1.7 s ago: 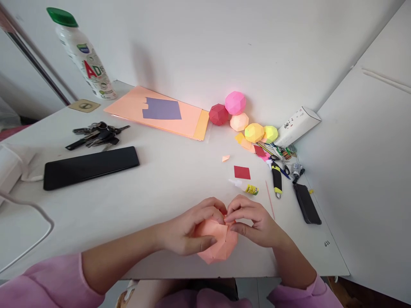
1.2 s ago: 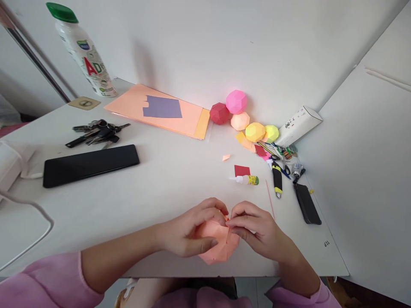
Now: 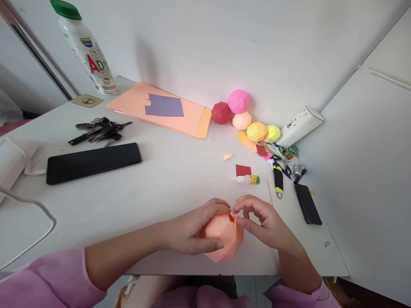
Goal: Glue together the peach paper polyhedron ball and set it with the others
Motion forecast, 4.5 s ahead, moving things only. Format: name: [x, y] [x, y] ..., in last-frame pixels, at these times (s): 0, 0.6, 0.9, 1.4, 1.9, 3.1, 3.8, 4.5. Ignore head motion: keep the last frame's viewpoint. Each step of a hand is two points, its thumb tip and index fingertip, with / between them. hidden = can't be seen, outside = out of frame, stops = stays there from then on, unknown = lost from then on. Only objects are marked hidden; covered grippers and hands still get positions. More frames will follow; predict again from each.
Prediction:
large peach paper polyhedron ball: [222, 237] [222, 230] [222, 227] [221, 222] [221, 223] [223, 229] [223, 229] [225, 225]
left hand: [224, 247]/[236, 216] [223, 225]/[224, 201] [222, 248]/[220, 197] [221, 236]/[226, 200] [223, 218]/[231, 202] [227, 252]/[231, 204] [226, 246]/[231, 204] [225, 254]/[228, 200]
right hand: [239, 219]/[235, 214] [237, 221]/[237, 227] [234, 222]/[235, 228] [235, 222]/[232, 224] [233, 224]/[230, 230] [225, 230]/[227, 240] [223, 232]/[229, 243] [226, 221]/[231, 233]

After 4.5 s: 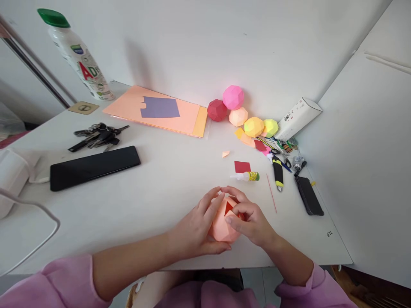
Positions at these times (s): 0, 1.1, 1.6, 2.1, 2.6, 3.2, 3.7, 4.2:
large peach paper polyhedron ball: [225, 220] [224, 212] [229, 204] [230, 210] [229, 219] [228, 216] [225, 209] [225, 210]
left hand: [227, 247]/[227, 195] [219, 231]/[226, 191] [216, 218]/[223, 188] [215, 217]/[230, 204] [215, 217]/[229, 199] [220, 234]/[229, 194] [217, 215]/[230, 199] [217, 216]/[230, 201]
right hand: [226, 216]/[232, 227] [225, 215]/[230, 228] [246, 192]/[236, 191] [241, 195]/[230, 190] [239, 201]/[228, 193] [242, 192]/[226, 195] [235, 211]/[232, 196] [238, 207]/[229, 209]

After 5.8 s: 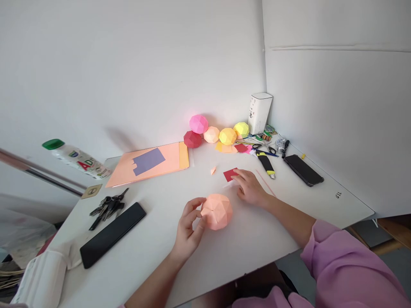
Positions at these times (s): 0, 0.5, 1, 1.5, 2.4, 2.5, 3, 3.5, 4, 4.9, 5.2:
small glue bottle with yellow-green label: [236, 182] [237, 177] [239, 173] [241, 172] [241, 171] [242, 172] [242, 171] [240, 171] [244, 170] [242, 169] [228, 166]
right hand: [240, 187]/[230, 179] [242, 182]/[236, 175] [240, 177]/[238, 171] [241, 174]/[240, 169] [242, 175]/[240, 170] [242, 174]/[240, 169] [241, 173]/[240, 169] [240, 174]/[239, 170] [242, 173]/[242, 170] [239, 174]/[243, 166] [227, 176]/[229, 162]

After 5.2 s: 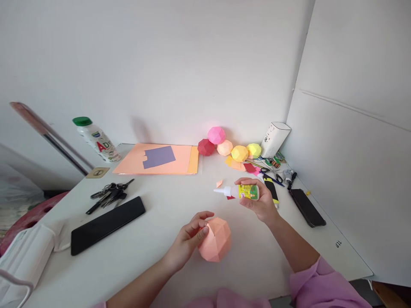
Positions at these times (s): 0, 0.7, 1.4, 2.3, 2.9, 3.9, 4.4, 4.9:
small glue bottle with yellow-green label: [241, 192] [225, 205] [222, 206] [220, 211] [220, 211] [219, 212] [220, 208] [227, 196]
right hand: [240, 202]/[243, 187] [222, 211]/[227, 201] [217, 214]/[226, 205] [216, 223]/[224, 213] [215, 223]/[225, 213] [213, 230]/[225, 217] [216, 216]/[224, 208] [230, 185]/[228, 191]

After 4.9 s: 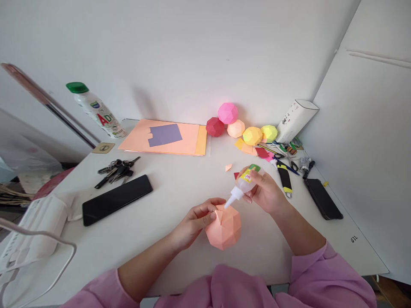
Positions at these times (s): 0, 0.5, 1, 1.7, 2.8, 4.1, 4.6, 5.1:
large peach paper polyhedron ball: [223, 227] [219, 211] [222, 210] [231, 226] [237, 243] [238, 246] [233, 229] [232, 230]
small glue bottle with yellow-green label: [244, 183] [259, 183] stops
left hand: [217, 213]/[218, 221] [210, 202]/[214, 209] [215, 216]/[221, 216] [226, 229]/[221, 198] [233, 264]/[235, 215] [237, 268]/[241, 222] [229, 246]/[231, 211] [228, 245]/[232, 211]
right hand: [249, 171]/[243, 177] [256, 184]/[266, 189] [246, 199]/[246, 201] [235, 229]/[236, 211] [245, 231]/[237, 237] [241, 239]/[239, 241] [236, 233]/[236, 226] [235, 235]/[234, 229]

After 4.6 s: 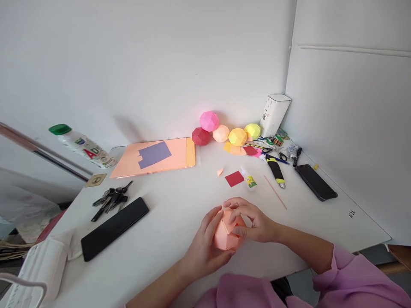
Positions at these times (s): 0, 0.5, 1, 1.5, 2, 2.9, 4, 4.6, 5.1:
left hand: [230, 248]/[225, 212] [229, 247]/[225, 213] [227, 248]/[225, 212] [228, 248]/[224, 212] [228, 248]/[225, 212] [228, 248]/[224, 212] [225, 236]/[216, 204] [225, 234]/[218, 206] [225, 237]/[220, 208]
right hand: [232, 233]/[232, 226] [231, 235]/[230, 230] [231, 236]/[225, 233] [231, 236]/[224, 234] [231, 237]/[223, 233] [232, 236]/[222, 233] [241, 209]/[224, 203] [232, 207]/[226, 206] [233, 209]/[226, 207]

